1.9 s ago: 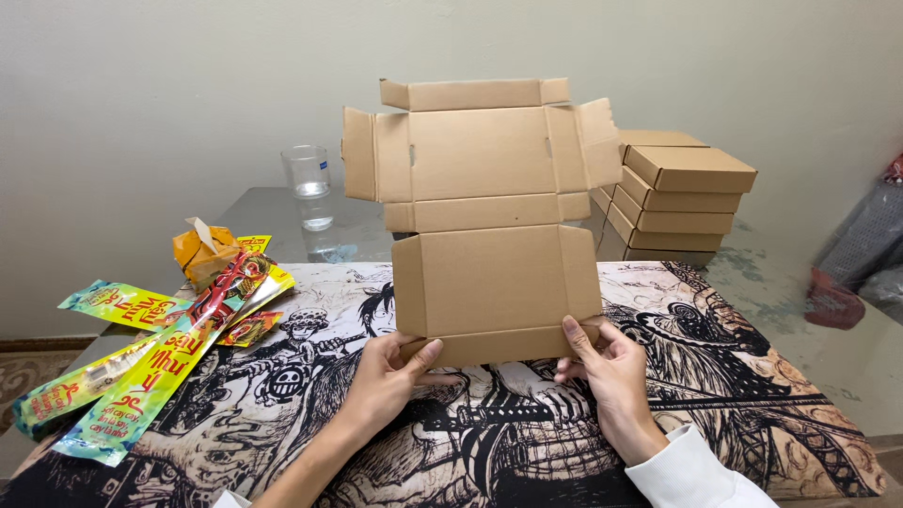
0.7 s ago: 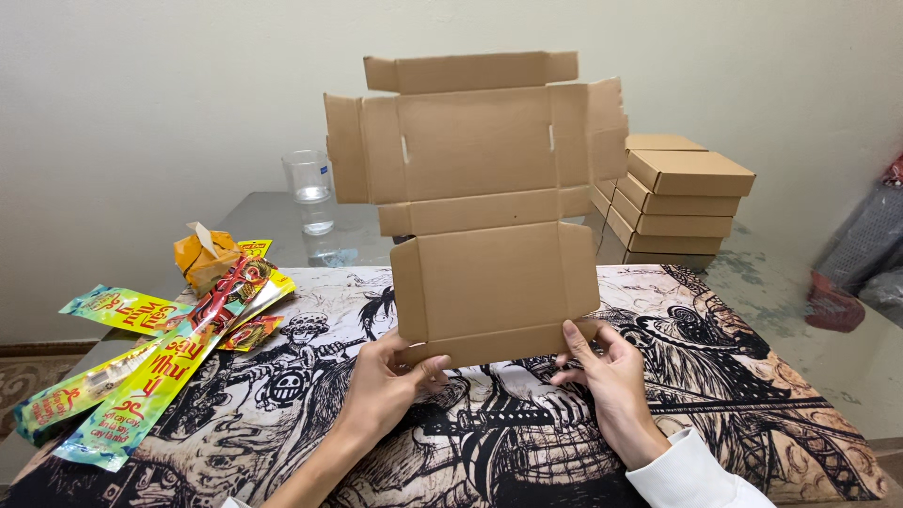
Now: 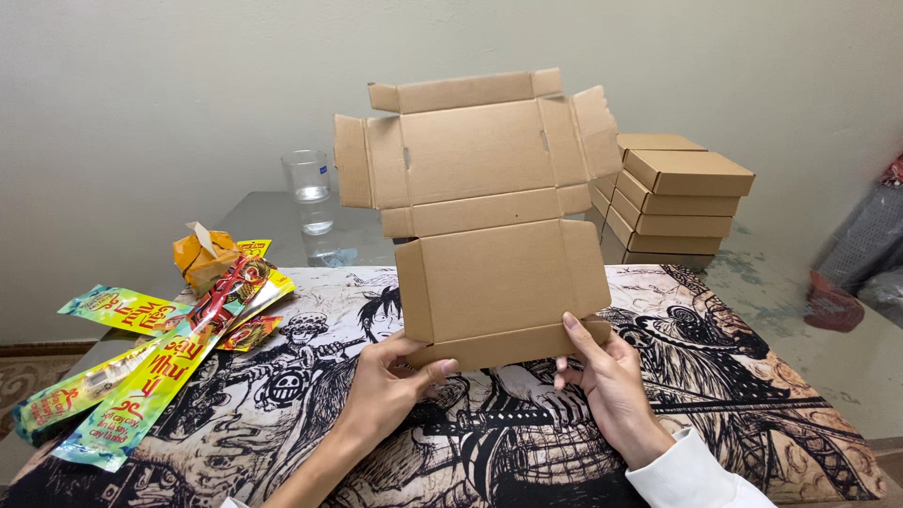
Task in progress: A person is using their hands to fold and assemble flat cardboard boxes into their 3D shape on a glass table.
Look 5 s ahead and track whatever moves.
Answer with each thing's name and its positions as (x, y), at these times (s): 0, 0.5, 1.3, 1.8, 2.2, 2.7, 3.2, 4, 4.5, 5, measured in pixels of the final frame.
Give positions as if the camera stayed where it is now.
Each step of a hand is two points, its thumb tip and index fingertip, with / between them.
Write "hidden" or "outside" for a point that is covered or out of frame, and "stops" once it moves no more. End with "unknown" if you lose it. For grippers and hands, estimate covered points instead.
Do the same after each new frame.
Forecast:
flat brown cardboard box blank: (485, 212) (484, 224) (476, 227) (473, 223) (472, 219) (476, 229) (473, 238) (460, 252) stops
left hand: (455, 372)/(452, 348) (440, 389)/(450, 345) (451, 359)/(449, 342) (431, 350)/(430, 333) (429, 353)/(427, 337) (434, 354)/(432, 339) (437, 357)/(445, 360) (448, 371)/(450, 380) (432, 352)/(433, 368) (442, 359)/(440, 367)
right hand: (568, 331)/(572, 331) (574, 333)/(584, 336) (571, 335)/(573, 339) (554, 338)/(549, 345) (555, 340)/(552, 346) (544, 346)/(543, 351) (557, 340)/(561, 328) (562, 339)/(570, 331) (549, 349)/(557, 341) (534, 364)/(540, 352)

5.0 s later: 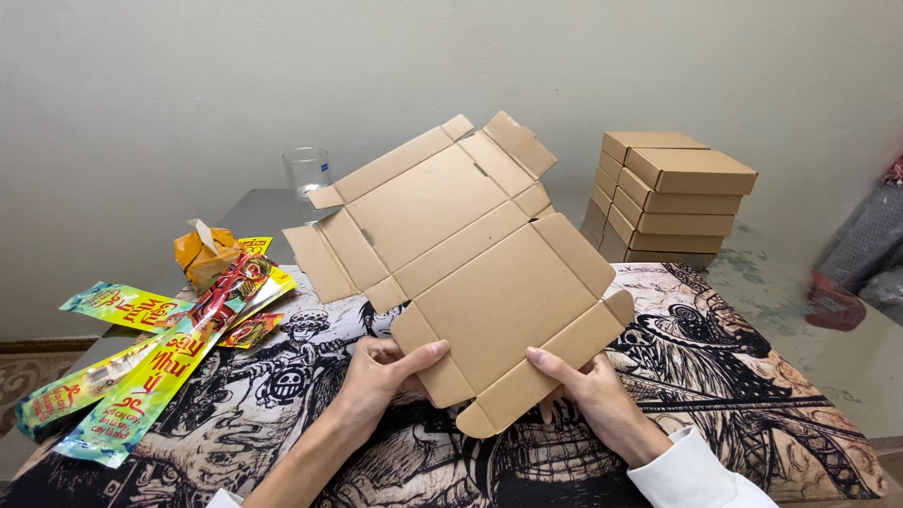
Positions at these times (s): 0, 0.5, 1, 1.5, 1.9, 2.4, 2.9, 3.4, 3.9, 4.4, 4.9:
flat brown cardboard box blank: (461, 250) (455, 258) (452, 243) (432, 265) (430, 261) (429, 250) (416, 258) (461, 253) (499, 264) (519, 263) (513, 275)
left hand: (444, 357)/(441, 365) (458, 372)/(460, 370) (450, 362)/(449, 372) (471, 386)/(463, 380) (476, 394)/(470, 409) (466, 370)/(461, 389) (477, 392)/(471, 396) (395, 322)/(409, 314) (403, 327)/(404, 326) (428, 345)/(430, 333) (442, 354)/(425, 342)
right hand: (535, 362)/(541, 349) (545, 355)/(546, 346) (523, 376)/(519, 384) (526, 370)/(515, 355) (527, 375)/(513, 361) (515, 381)/(512, 392) (524, 368)/(520, 377) (570, 330)/(565, 315) (620, 318)/(621, 333) (595, 316)/(592, 332) (600, 315)/(591, 347)

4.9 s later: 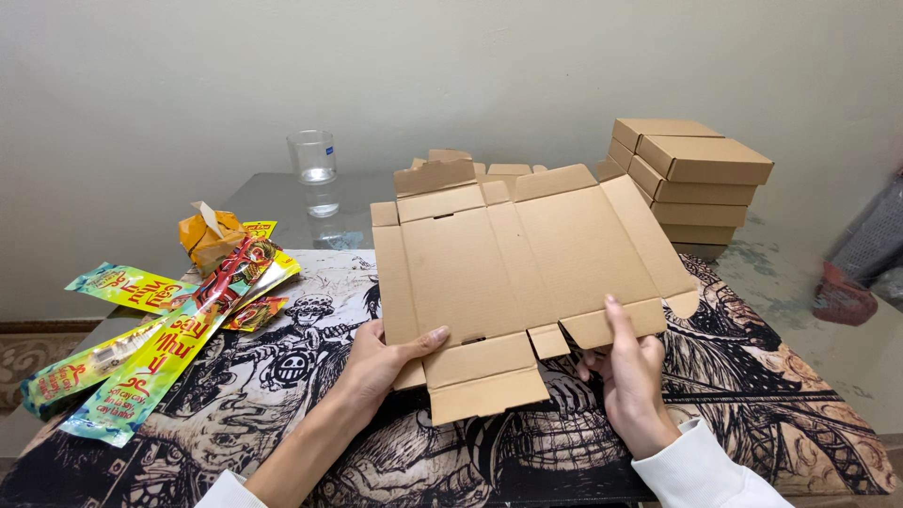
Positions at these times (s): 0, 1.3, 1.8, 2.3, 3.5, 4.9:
flat brown cardboard box blank: (521, 262) (514, 255) (522, 262) (495, 237) (497, 228) (472, 208)
left hand: (447, 342)/(430, 329) (450, 353)/(437, 332) (466, 371)/(452, 328) (456, 347)/(443, 317) (431, 326)/(421, 328) (476, 357)/(482, 357)
right hand: (609, 305)/(598, 337) (578, 317)/(594, 341) (548, 336)/(552, 345) (532, 351)/(526, 364) (532, 358)/(519, 350) (544, 341)/(536, 327)

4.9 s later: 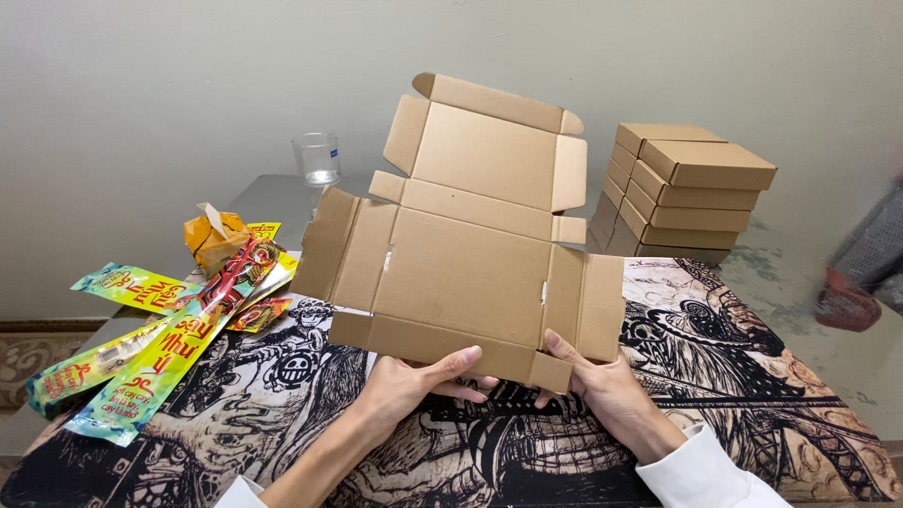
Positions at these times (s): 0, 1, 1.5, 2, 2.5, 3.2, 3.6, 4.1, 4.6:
flat brown cardboard box blank: (477, 212) (474, 220) (483, 208) (501, 219) (494, 230) (482, 235) (481, 232) (477, 224) (482, 225)
left hand: (480, 360)/(486, 360) (444, 334)/(441, 322) (453, 341)/(374, 345) (462, 351)/(476, 350) (425, 335)/(495, 322) (464, 354)/(466, 325) (467, 357)/(468, 328) (478, 361)/(484, 326) (472, 365)/(456, 370)
right hand: (548, 344)/(539, 331) (590, 321)/(565, 321) (561, 335)/(540, 336) (589, 315)/(569, 335) (593, 313)/(579, 329) (592, 318)/(581, 328) (597, 321)/(598, 328) (552, 337)/(564, 295) (599, 317)/(583, 325)

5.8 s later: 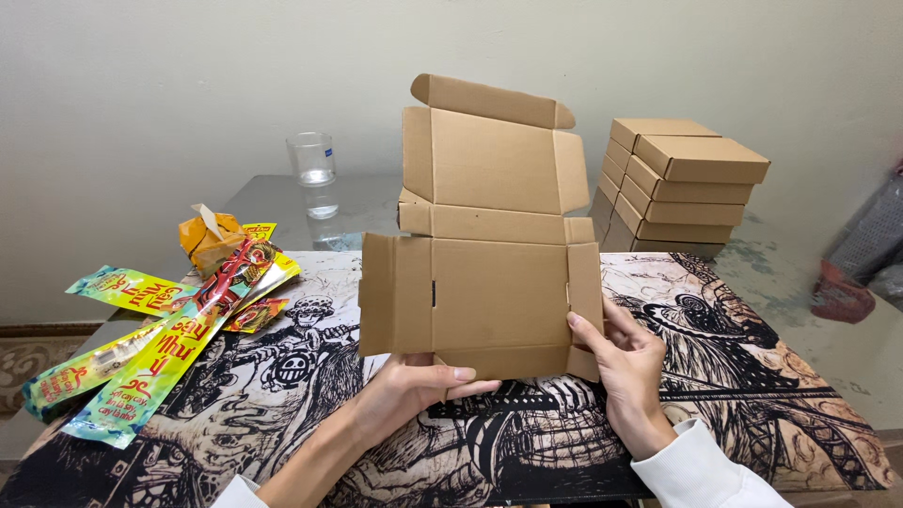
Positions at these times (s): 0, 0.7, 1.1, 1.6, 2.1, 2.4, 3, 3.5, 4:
flat brown cardboard box blank: (498, 226) (490, 223) (491, 229) (485, 234) (473, 232) (477, 226) (480, 229) (498, 234) (497, 241)
left hand: (473, 380)/(486, 342) (457, 335)/(482, 330) (457, 334)/(479, 339) (455, 334)/(473, 345) (452, 328)/(468, 344) (456, 329)/(428, 375) (446, 328)/(472, 344) (350, 302)/(356, 281) (363, 298)/(402, 284)
right hand: (573, 327)/(593, 296) (586, 314)/(583, 298) (572, 321)/(574, 301) (573, 313)/(575, 296) (554, 323)/(578, 277) (541, 335)/(558, 285) (570, 321)/(575, 304) stops

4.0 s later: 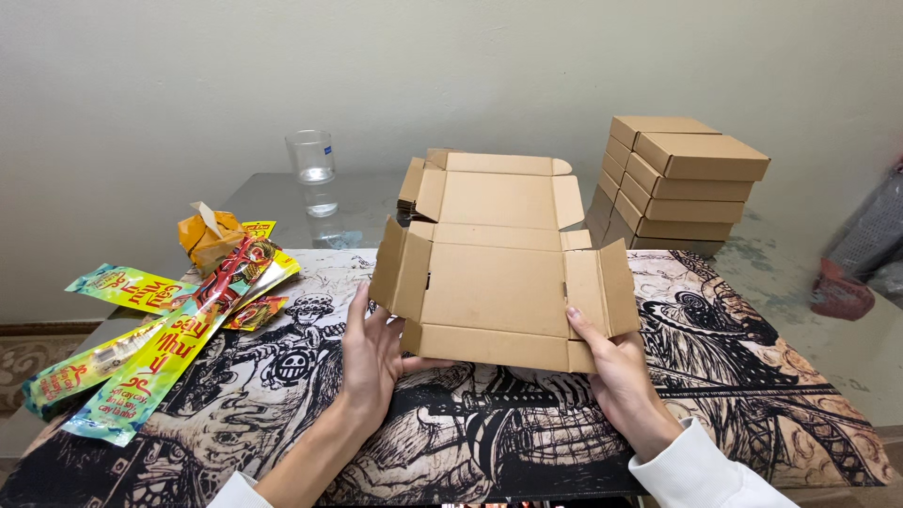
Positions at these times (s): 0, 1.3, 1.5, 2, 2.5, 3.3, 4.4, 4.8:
flat brown cardboard box blank: (497, 238) (485, 242) (485, 240) (486, 239) (481, 232) (482, 226) (497, 256) (495, 268)
left hand: (362, 296)/(402, 282) (374, 299)/(388, 279) (413, 310)/(413, 291) (433, 319)/(415, 291) (412, 323)/(414, 292) (413, 305)/(410, 287) (428, 331)/(430, 319) (435, 331)/(434, 323)
right hand: (572, 321)/(581, 302) (570, 320)/(574, 302) (570, 322)/(575, 303) (567, 321)/(572, 302) (558, 326)/(561, 304) (554, 329)/(550, 315) (589, 305)/(580, 293) (582, 320)/(589, 284)

